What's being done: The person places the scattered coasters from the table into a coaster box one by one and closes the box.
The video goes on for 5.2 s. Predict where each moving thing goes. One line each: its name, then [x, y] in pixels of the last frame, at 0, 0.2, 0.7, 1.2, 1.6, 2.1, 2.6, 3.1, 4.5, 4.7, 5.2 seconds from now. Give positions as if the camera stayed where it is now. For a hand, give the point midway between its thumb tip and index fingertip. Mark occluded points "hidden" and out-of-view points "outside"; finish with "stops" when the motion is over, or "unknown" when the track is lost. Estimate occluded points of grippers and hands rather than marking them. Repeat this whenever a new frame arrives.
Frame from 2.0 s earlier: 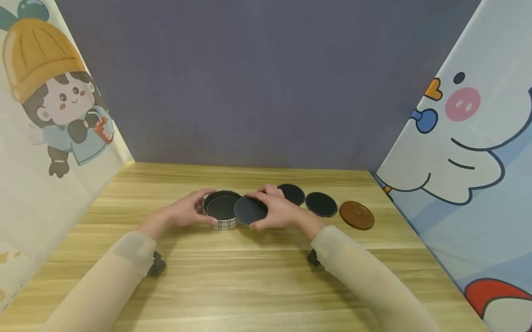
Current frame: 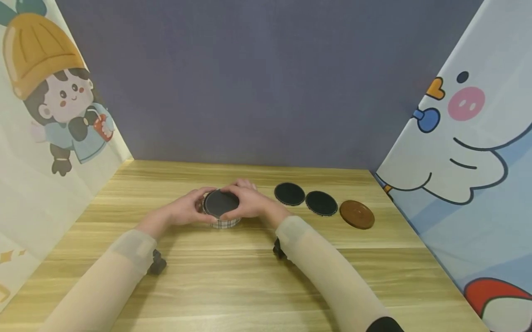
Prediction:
black round coaster: [321, 203] [321, 203] [321, 203] [321, 203] [321, 203] [321, 203] [321, 204] [321, 204] [317, 213] [316, 215] [310, 221]
right hand: [221, 205] [220, 205] [221, 206] [232, 204] [252, 210] [283, 213] [316, 200] [322, 201] [317, 213] [315, 216] [310, 221]

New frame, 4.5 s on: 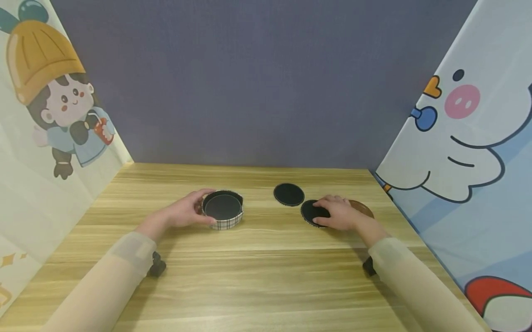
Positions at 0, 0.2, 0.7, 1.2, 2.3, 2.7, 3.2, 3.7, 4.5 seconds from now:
black round coaster: [316, 213] [315, 215] [309, 220] [304, 223] [291, 233] [290, 232] [290, 233] [290, 233] [283, 227]
right hand: [316, 213] [314, 215] [309, 221] [303, 225] [293, 237] [290, 236] [290, 236] [290, 236] [283, 228]

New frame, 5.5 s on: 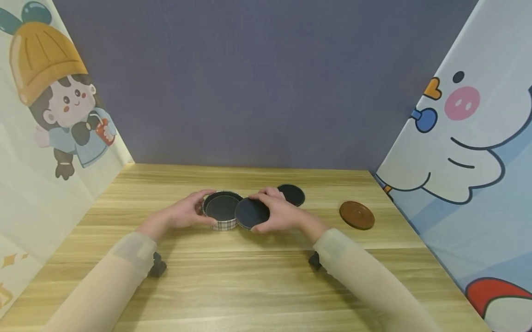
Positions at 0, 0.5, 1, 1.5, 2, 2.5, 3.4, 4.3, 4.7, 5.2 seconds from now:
black round coaster: [253, 213] [238, 207] [231, 204] [223, 205] stops
right hand: [252, 214] [238, 207] [231, 204] [224, 205] [221, 206] [229, 202] [285, 192] stops

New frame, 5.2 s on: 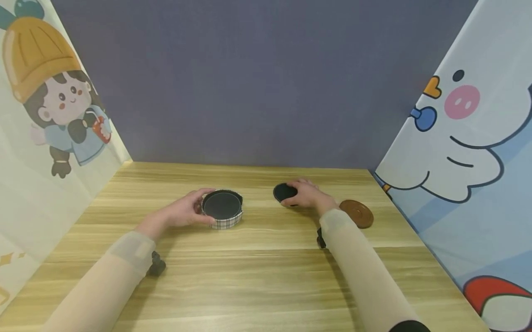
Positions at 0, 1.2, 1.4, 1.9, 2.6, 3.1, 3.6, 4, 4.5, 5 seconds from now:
black round coaster: [287, 194] [285, 216] [285, 221] [283, 231] [283, 238] [283, 238] [282, 238] [282, 238] [281, 236] [274, 224]
right hand: [286, 193] [284, 217] [283, 223] [283, 234] [281, 241] [281, 241] [282, 240] [281, 240] [280, 238] [275, 224]

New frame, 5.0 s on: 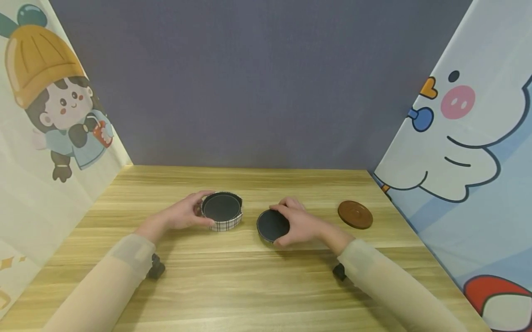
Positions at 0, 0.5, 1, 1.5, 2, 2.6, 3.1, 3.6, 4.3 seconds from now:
black round coaster: [274, 225] [260, 215] [244, 207] [230, 205] [223, 205] stops
right hand: [274, 226] [260, 214] [244, 207] [232, 204] [224, 204] [220, 206] [220, 205] [231, 205] [263, 218]

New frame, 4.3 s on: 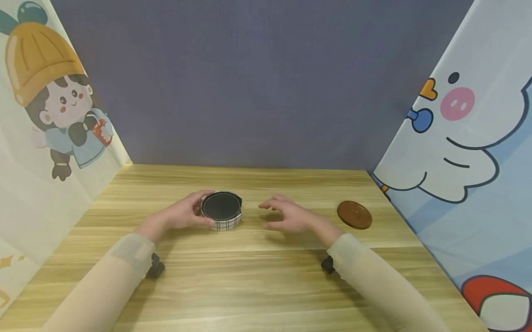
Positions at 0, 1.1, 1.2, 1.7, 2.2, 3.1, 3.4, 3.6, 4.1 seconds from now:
brown round lid: [354, 215] [354, 215] [354, 215] [354, 215] [352, 214] [332, 208] [317, 210] [307, 211] [285, 211]
right hand: [263, 218] [330, 207] [336, 206] [354, 209] [354, 212] [333, 208] [317, 210] [306, 212] [284, 212]

